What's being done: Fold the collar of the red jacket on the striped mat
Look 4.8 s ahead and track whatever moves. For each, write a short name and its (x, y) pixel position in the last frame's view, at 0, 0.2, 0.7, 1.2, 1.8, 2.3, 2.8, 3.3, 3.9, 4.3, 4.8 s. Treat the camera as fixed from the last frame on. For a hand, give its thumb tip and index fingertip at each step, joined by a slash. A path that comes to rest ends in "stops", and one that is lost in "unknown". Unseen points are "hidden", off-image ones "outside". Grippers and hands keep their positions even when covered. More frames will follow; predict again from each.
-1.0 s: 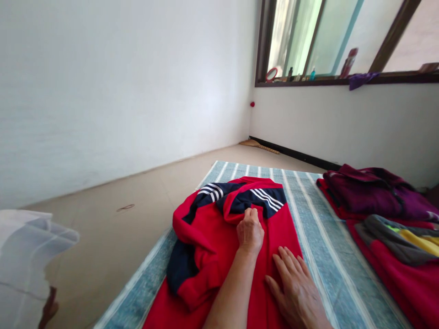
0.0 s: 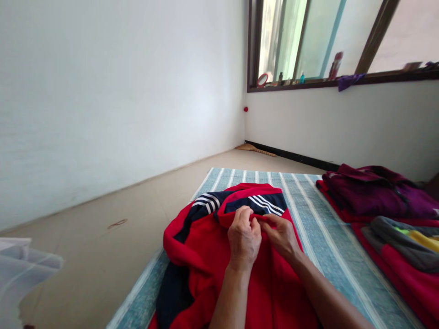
red jacket with navy panels and white stripes: (233, 257) (241, 257) (241, 257) (240, 258) (239, 257) (239, 257) (237, 254) (236, 252) (240, 246) (241, 250) (241, 253)
left hand: (250, 218)/(254, 211) (247, 209)/(247, 208) (256, 221)/(244, 200) (219, 200)/(211, 197) (185, 201)/(191, 194) (189, 203)/(194, 195) (189, 204)/(192, 197) (229, 217)/(227, 219) (250, 219)/(243, 206) (246, 217)/(242, 207) (243, 217)/(237, 207)
right hand: (259, 221)/(258, 224) (270, 210)/(268, 214) (265, 211)/(262, 213) (265, 222)/(261, 214) (265, 232)/(260, 219) (255, 224)/(254, 227) (254, 219)/(251, 222) (254, 218)/(249, 218) (253, 217)/(249, 217) (270, 205)/(265, 203) (267, 211)/(263, 206)

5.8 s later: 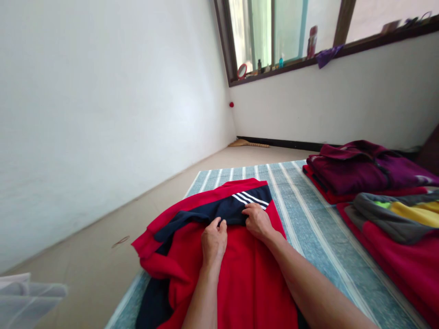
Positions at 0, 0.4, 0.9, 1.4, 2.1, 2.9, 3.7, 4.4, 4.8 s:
red jacket with navy panels and white stripes: (227, 255) (225, 253) (225, 251) (225, 250) (225, 248) (224, 244) (224, 244) (224, 239) (224, 239)
left hand: (223, 221)/(221, 218) (223, 220)/(218, 217) (237, 213)/(237, 207) (240, 221)/(239, 209) (237, 212)/(239, 205) (240, 205)/(238, 196) (242, 203)/(237, 194) unknown

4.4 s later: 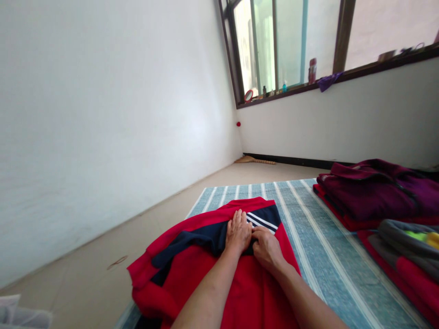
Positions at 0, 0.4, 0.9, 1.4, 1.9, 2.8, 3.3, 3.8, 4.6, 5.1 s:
red jacket with navy panels and white stripes: (229, 267) (229, 267) (229, 266) (228, 266) (229, 269) (230, 278) (229, 275) (232, 282) stops

